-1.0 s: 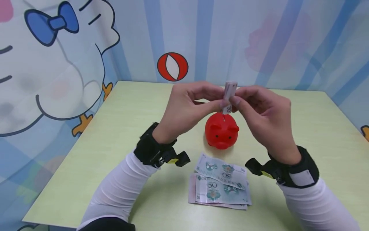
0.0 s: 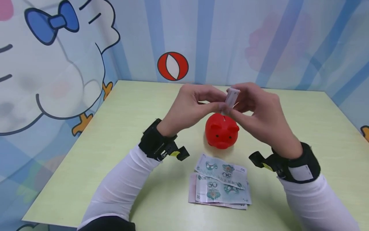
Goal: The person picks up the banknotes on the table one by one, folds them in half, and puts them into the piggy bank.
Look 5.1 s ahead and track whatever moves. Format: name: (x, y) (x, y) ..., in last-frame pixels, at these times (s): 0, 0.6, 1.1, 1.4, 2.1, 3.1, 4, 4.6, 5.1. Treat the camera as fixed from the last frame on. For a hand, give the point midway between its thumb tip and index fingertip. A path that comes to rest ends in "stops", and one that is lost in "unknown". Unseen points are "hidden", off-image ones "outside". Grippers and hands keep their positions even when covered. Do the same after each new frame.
green 50 play banknote: (230, 101) (233, 105) (231, 107) (231, 108) (226, 112) hidden hidden hidden hidden
green 50 play banknote: (221, 171) (221, 171) (221, 171) (221, 171) (221, 171) (221, 171) (221, 171) (220, 176) (220, 137)
left hand: (223, 102) (223, 120) (221, 124) (221, 124) (221, 124) (221, 124) (204, 140) (202, 161) (207, 121)
right hand: (223, 103) (226, 108) (224, 110) (223, 111) (223, 112) (224, 123) (227, 157) (222, 171) (224, 141)

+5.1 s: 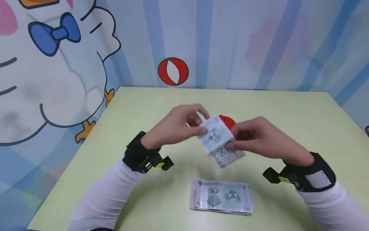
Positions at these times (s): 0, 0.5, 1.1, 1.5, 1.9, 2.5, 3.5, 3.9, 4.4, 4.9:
green 50 play banknote: (220, 141) (242, 110) (239, 111) (243, 99) (235, 112) (238, 104) (231, 105) (230, 99) (231, 95) (237, 99)
left hand: (207, 125) (228, 102) (229, 101) (228, 102) (229, 103) (231, 102) (223, 95) (220, 91) (222, 94) (226, 98)
right hand: (224, 144) (245, 105) (250, 99) (261, 87) (235, 105) (238, 104) (235, 110) (234, 111) (240, 97) (241, 94)

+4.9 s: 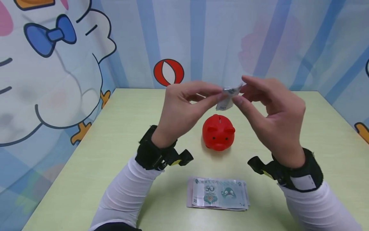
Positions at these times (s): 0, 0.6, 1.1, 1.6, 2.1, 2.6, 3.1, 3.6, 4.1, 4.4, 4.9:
green 50 play banknote: (229, 98) (230, 108) (230, 107) (229, 104) (228, 97) (229, 99) (229, 103) (228, 112) (221, 112) (221, 119) hidden
left hand: (219, 96) (225, 103) (225, 105) (224, 102) (222, 100) (222, 100) (217, 117) (218, 128) stops
right hand: (233, 92) (233, 100) (236, 99) (231, 102) (227, 106) (223, 108) (222, 104) (220, 113) (215, 114) (218, 116) (220, 120)

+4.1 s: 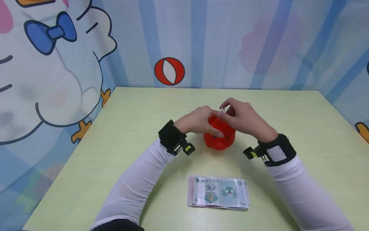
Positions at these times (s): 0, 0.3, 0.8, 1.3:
left hand: (219, 127) (219, 127) (219, 125) (217, 119)
right hand: (216, 113) (219, 116) (221, 120) (222, 128)

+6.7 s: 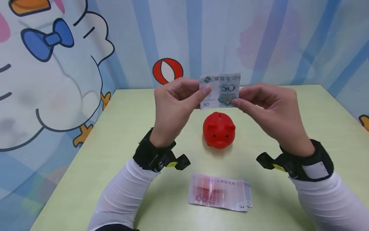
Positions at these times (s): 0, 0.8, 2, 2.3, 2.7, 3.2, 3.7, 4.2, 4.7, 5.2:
green 50 play banknote: (220, 91) (219, 92) (230, 107) (227, 106) (227, 105) (222, 101) (221, 100) (226, 112) (231, 113) (229, 110)
left hand: (205, 88) (207, 93) (222, 103) (220, 102) (218, 101) (215, 97) (213, 97) (220, 104) (227, 110) (225, 109)
right hand: (232, 100) (237, 91) (232, 102) (233, 100) (233, 100) (227, 106) (223, 112) (231, 104) (231, 105) (231, 102)

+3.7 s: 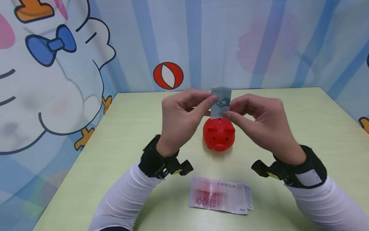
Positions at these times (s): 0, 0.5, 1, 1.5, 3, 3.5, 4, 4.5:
green 50 play banknote: (220, 103) (225, 115) (231, 115) (228, 113) (225, 107) (222, 104) (226, 108) (232, 107)
left hand: (212, 99) (220, 107) (226, 113) (225, 112) (220, 107) (218, 105) (219, 107) (217, 121)
right hand: (222, 114) (230, 107) (230, 108) (230, 105) (225, 110) (222, 115) (221, 111) (224, 108)

